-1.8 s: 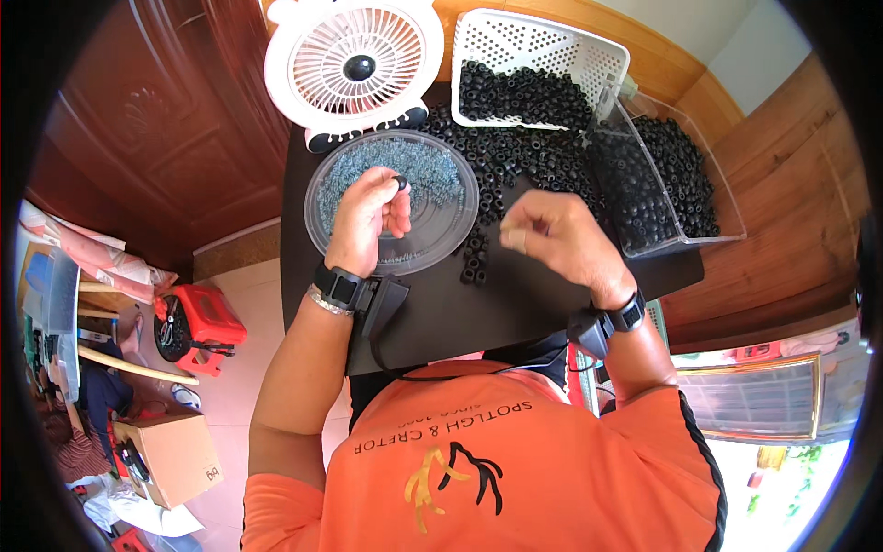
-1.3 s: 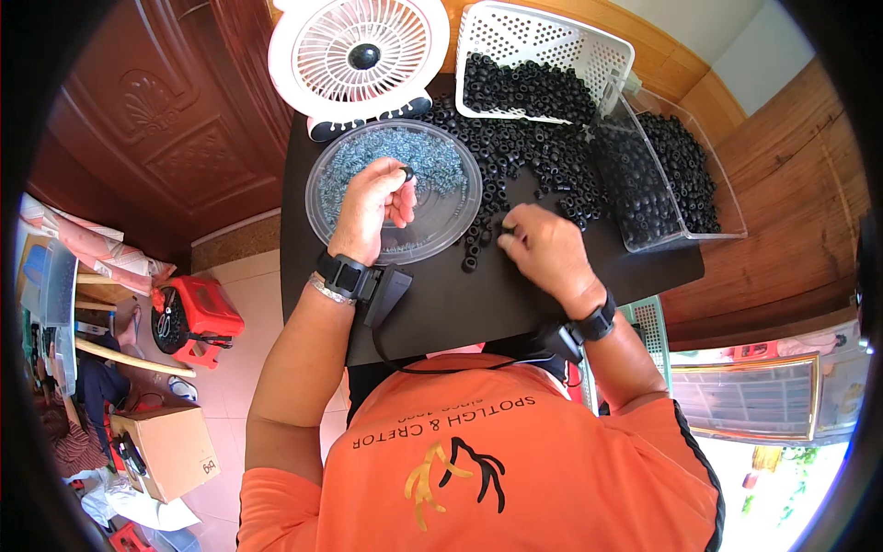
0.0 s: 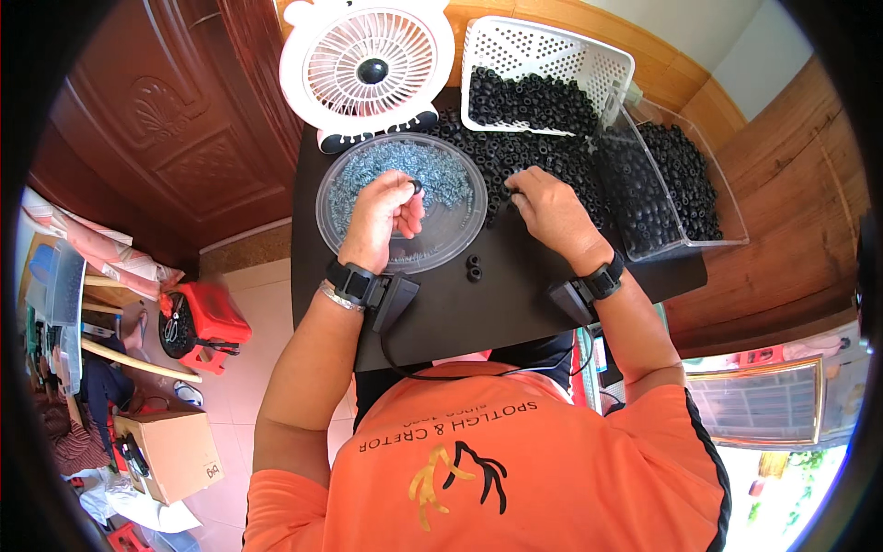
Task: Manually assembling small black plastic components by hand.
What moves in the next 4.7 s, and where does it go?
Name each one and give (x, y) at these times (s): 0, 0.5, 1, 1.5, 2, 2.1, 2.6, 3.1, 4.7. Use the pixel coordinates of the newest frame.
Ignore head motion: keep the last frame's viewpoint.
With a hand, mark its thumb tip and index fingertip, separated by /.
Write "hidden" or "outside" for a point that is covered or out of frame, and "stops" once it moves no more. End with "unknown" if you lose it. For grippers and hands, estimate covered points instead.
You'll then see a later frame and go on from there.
small black plastic ring: (415, 186) (426, 192) (431, 199) (430, 202) (434, 206) (434, 206) (435, 208) (425, 201) (422, 209)
small black plastic cap: (513, 192) (434, 169) (435, 181) (433, 186) (440, 186) (440, 187) (438, 195) (427, 190) (425, 194)
left hand: (408, 184)/(418, 196) (419, 188)/(431, 198) (425, 196)/(436, 205) (423, 196)/(431, 206) (428, 199)/(436, 210) (428, 200)/(436, 211) (427, 200)/(435, 213) (417, 191)/(429, 199) (412, 190)/(428, 204)
right hand: (518, 198)/(514, 189) (442, 171)/(428, 163) (446, 178)/(434, 173) (443, 189)/(436, 182) (447, 191)/(440, 180) (448, 191)/(441, 181) (447, 196)/(440, 189) (427, 215)/(427, 185) (433, 202)/(427, 187)

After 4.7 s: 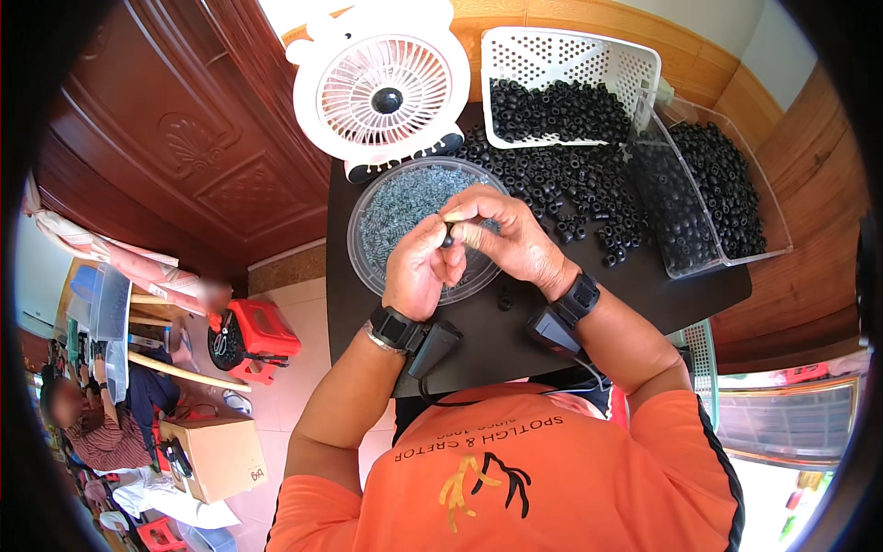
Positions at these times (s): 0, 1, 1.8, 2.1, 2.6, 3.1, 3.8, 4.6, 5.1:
right hand: (457, 234)/(450, 219) (449, 250)/(456, 218) (448, 248)/(449, 216) (453, 242)/(456, 216) (450, 245)/(456, 230) (475, 201)/(465, 217) (465, 209)/(472, 215) (542, 215)/(540, 205) (480, 234)/(483, 212)

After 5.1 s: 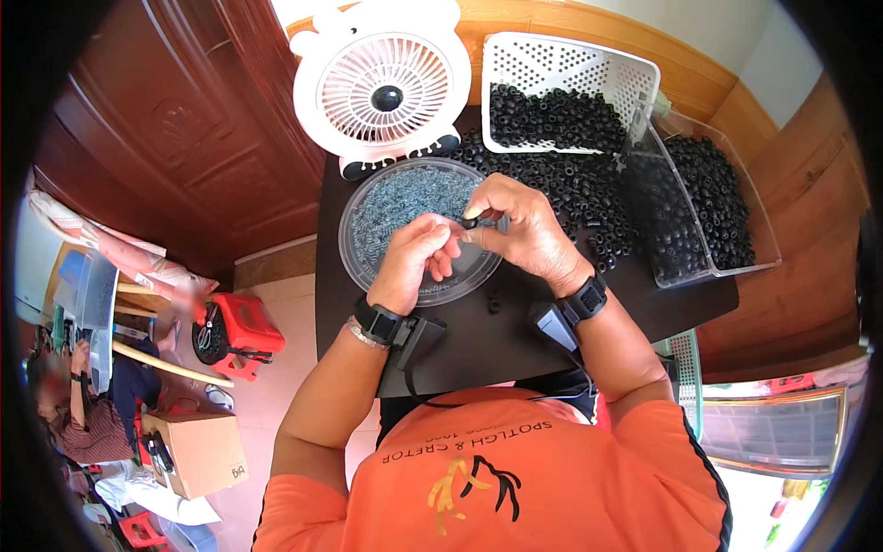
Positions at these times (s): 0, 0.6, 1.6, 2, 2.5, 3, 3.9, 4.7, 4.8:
small black plastic ring: (469, 222) (457, 232) (399, 204) (393, 203) (403, 206) (439, 223) hidden (442, 224) (444, 226)
left hand: (443, 227)/(457, 234) (449, 233)/(456, 234) (391, 202)/(407, 208) (383, 202)/(397, 206) (391, 205)/(406, 212) (431, 222)/(442, 230) (416, 213)/(435, 212) (430, 222)/(446, 225) (433, 226)/(449, 228)
right hand: (473, 236)/(477, 214) (459, 244)/(464, 220) (484, 230)/(487, 225) (474, 236)/(474, 231) (450, 244)/(455, 239) (460, 215)/(454, 209) (443, 243)/(431, 221) (545, 233)/(545, 222) (544, 231)/(542, 220)

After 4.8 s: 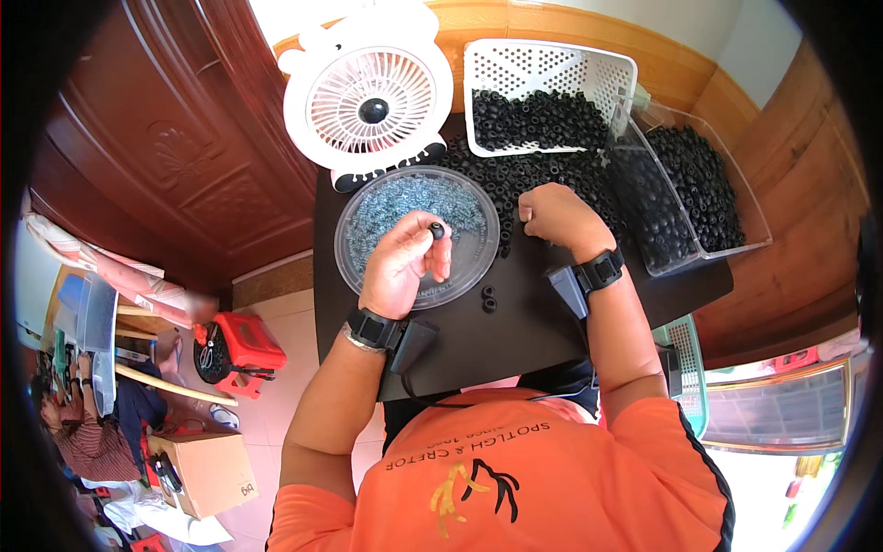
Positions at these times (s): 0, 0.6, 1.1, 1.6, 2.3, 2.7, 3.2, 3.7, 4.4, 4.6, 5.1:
left hand: (425, 231)/(440, 232) (434, 233)/(446, 237) (433, 232)/(445, 234) (441, 236)/(451, 236) (439, 236)/(448, 237) (437, 236)/(448, 242) (433, 234)/(444, 243) (427, 232)/(441, 229) (428, 229)/(453, 239) (429, 229)/(454, 242) (426, 234)/(450, 248)
right hand: (534, 231)/(531, 220) (457, 225)/(451, 214) (456, 230)/(446, 220) (459, 222)/(447, 208) (463, 217)/(454, 212) (459, 226)/(454, 222) (451, 230)/(448, 226) (442, 247)/(436, 214) (450, 246)/(446, 216) (450, 247)/(449, 217) (444, 255)/(439, 232)

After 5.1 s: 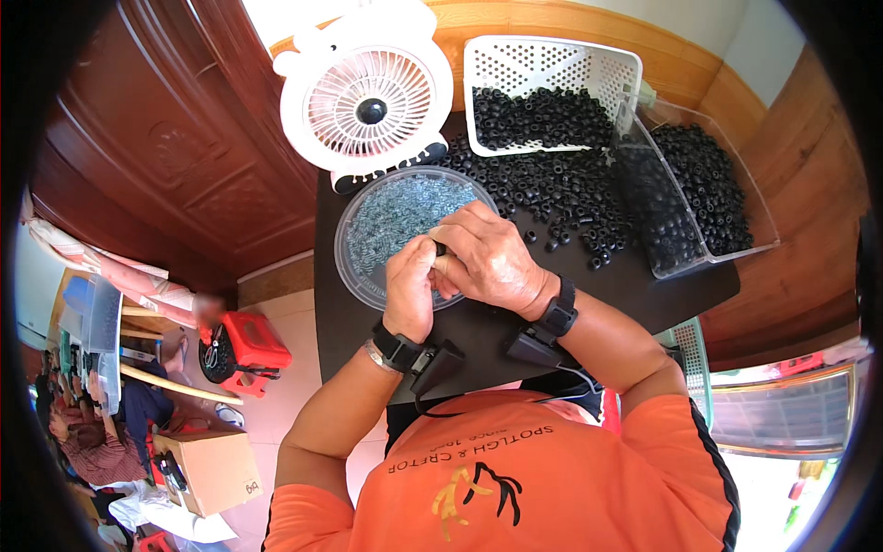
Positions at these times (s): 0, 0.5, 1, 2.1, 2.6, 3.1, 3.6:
small black plastic ring: hidden hidden hidden hidden (453, 229) (449, 244) (382, 214)
left hand: (425, 238)/(450, 252) (426, 235)/(457, 252) (414, 233)/(447, 247) (406, 225)/(424, 234) (431, 234)/(447, 234) (438, 241)/(453, 243) (370, 212)/(387, 218)
right hand: (443, 259)/(438, 237) (447, 253)/(444, 229) (439, 243)/(443, 221) (526, 228)/(526, 210) (460, 246)/(448, 221) (443, 257)/(457, 233) (462, 244)/(459, 236)

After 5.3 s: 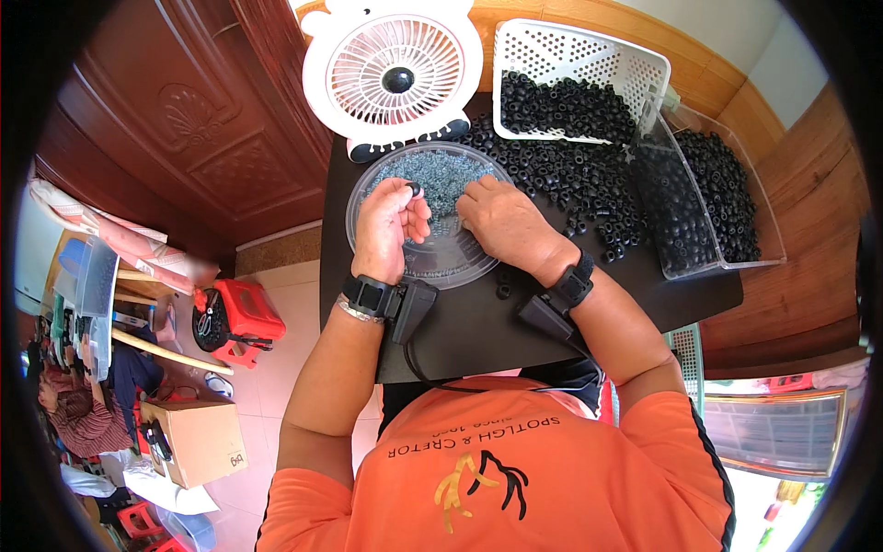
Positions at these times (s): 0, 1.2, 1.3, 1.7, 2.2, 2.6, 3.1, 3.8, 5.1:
small black plastic ring: hidden (453, 206) (453, 206) (454, 208) (447, 202) (445, 199) (439, 196) (431, 191) (438, 197)
right hand: (476, 219)/(474, 215) (472, 190)/(466, 180) (472, 189)/(466, 180) (465, 195)/(460, 195) (457, 213)/(455, 200) (472, 193)/(472, 191) (469, 218)/(490, 236) (541, 186)/(545, 185) (546, 197)/(549, 190)

